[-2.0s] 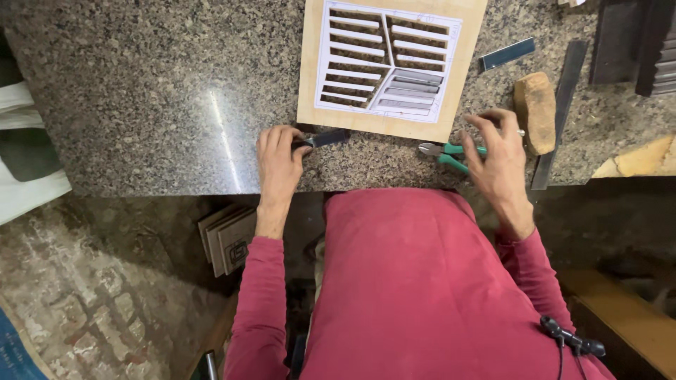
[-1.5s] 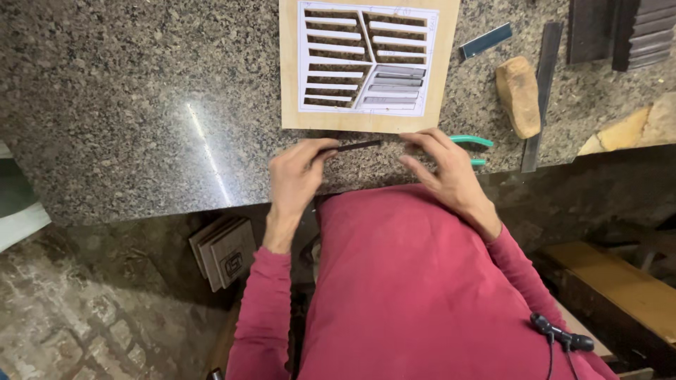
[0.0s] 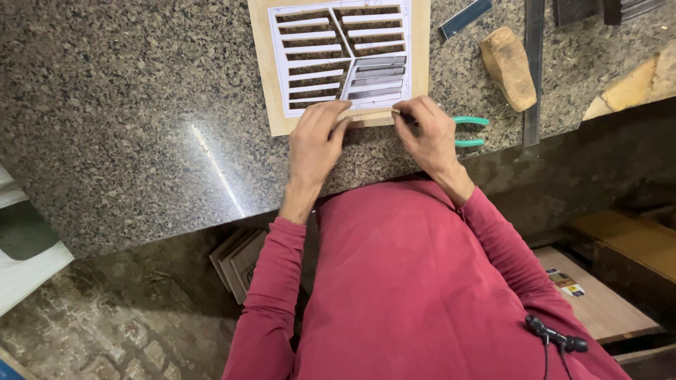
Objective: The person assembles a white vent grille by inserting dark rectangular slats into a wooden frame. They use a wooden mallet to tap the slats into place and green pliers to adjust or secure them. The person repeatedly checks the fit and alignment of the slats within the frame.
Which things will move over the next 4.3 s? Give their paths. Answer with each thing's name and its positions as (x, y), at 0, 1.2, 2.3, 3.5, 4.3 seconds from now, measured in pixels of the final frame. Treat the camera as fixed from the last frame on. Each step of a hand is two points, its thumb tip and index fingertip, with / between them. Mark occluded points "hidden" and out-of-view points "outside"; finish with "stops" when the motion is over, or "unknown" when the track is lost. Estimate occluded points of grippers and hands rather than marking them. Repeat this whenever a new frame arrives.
green-handled pliers: (463, 131) (463, 131) (463, 131) (443, 114) (402, 88)
left hand: (347, 120)/(346, 103) (357, 103)/(360, 89) (362, 100)/(362, 91) (316, 71)/(311, 50) (318, 74)/(312, 52)
right hand: (397, 116)/(398, 108) (394, 98)/(387, 85) (387, 103)/(384, 86) (449, 106)/(461, 81) (465, 71)/(476, 36)

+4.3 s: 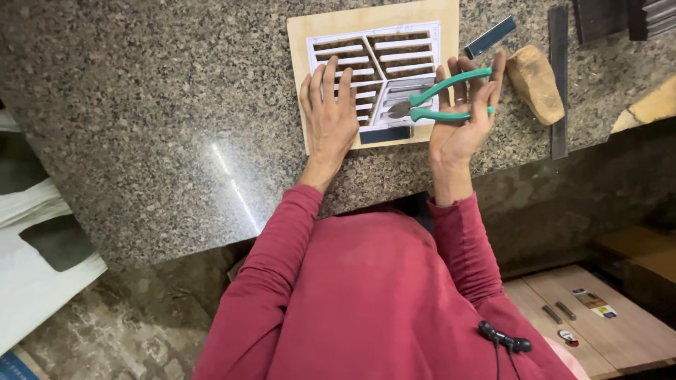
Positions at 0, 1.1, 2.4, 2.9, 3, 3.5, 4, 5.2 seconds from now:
wooden frame with white slotted grille: (375, 78) (401, 61) (403, 48) (400, 54) (396, 53) (404, 54) (394, 62) (357, 41)
green-handled pliers: (435, 100) (564, 71) (520, 108) (520, 108) (520, 108) (520, 108) (520, 108) (521, 144)
wooden mallet block: (536, 83) (536, 83) (536, 83) (483, 119) (464, 121) (479, 125) (547, 80) (547, 80)
dark rectangular slat: (384, 135) (408, 121) (426, 101) (432, 103) (429, 100) (425, 100) (428, 105) hidden
dark rectangular slat: (407, 112) (504, 94) (506, 86) stops
left hand: (351, 89)/(346, 68) (400, 132)/(399, 114) (411, 99)/(423, 93) (414, 108)/(426, 96) (415, 108)/(427, 96) (352, 97)/(353, 88) (417, 135)/(419, 99) outside
right hand: (495, 84)/(504, 52) (640, 51)/(628, 30) (531, 92)/(563, 76) (480, 146)/(512, 110) (460, 153)/(490, 119) (466, 147)/(492, 122) (512, 133)/(548, 104) (530, 137)/(554, 123)

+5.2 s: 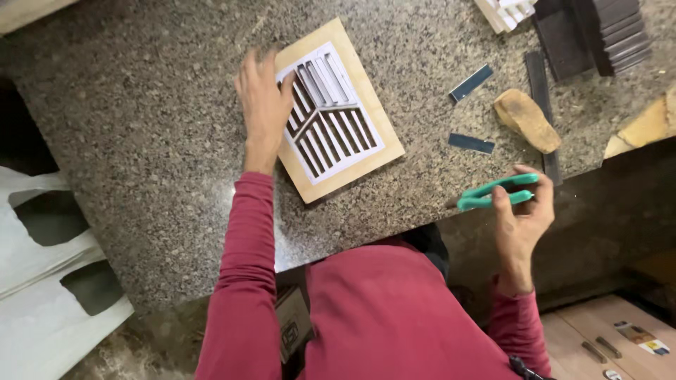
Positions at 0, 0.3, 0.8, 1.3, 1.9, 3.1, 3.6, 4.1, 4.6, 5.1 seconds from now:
wooden frame with white slotted grille: (328, 112) (340, 123) (360, 109) (354, 115) (347, 103) (347, 103) (348, 104) (351, 106) (356, 113) (361, 110)
green-handled pliers: (488, 195) (469, 198) (400, 146) (340, 94) (314, 88) (297, 88) (295, 88) (293, 90) (309, 93) (313, 82)
left hand: (296, 74)/(277, 49) (284, 109)/(259, 95) (331, 176)/(309, 162) (307, 150)/(295, 136) (318, 129)/(304, 116) (318, 126)/(308, 120) (318, 128)/(309, 121) (320, 137)/(304, 111) (322, 133)/(303, 112) (324, 134)/(303, 106)
right hand: (500, 187)/(522, 173) (501, 177)/(496, 172) (445, 120)/(443, 93) (379, 68)/(375, 44) (363, 81)/(361, 51) (343, 87)/(338, 59) (341, 86)/(335, 59) (327, 58)/(330, 73) (286, 45)/(303, 56) (343, 57)/(335, 55)

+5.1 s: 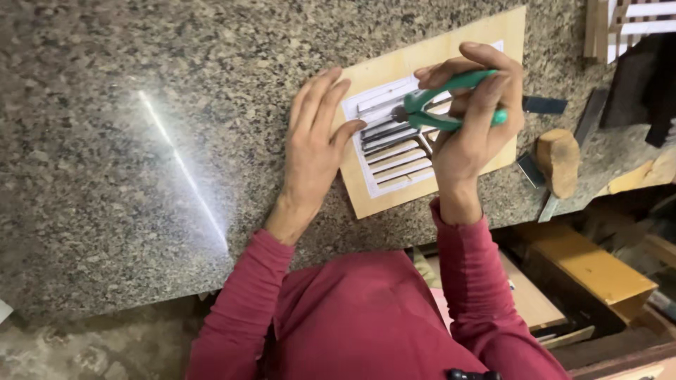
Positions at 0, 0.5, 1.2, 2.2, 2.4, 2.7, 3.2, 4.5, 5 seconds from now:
green-handled pliers: (441, 106) (440, 103) (428, 110) (458, 119) (439, 120) (430, 121) (430, 112) (484, 213) (462, 199)
left hand: (365, 127)/(347, 82) (361, 125)/(351, 85) (356, 128)/(367, 96) (360, 128)/(372, 100) (361, 127)/(373, 98) (358, 127)/(372, 96) (357, 125)/(374, 95) (361, 120)/(369, 105) (355, 124)/(354, 98)
right hand: (501, 79)/(467, 54) (505, 100)/(493, 58) (495, 120)/(473, 72) (528, 116)/(552, 66) (510, 119)/(524, 65) (494, 128)/(465, 98) (506, 113)/(491, 72) (465, 190)/(457, 196) (447, 195)/(460, 187)

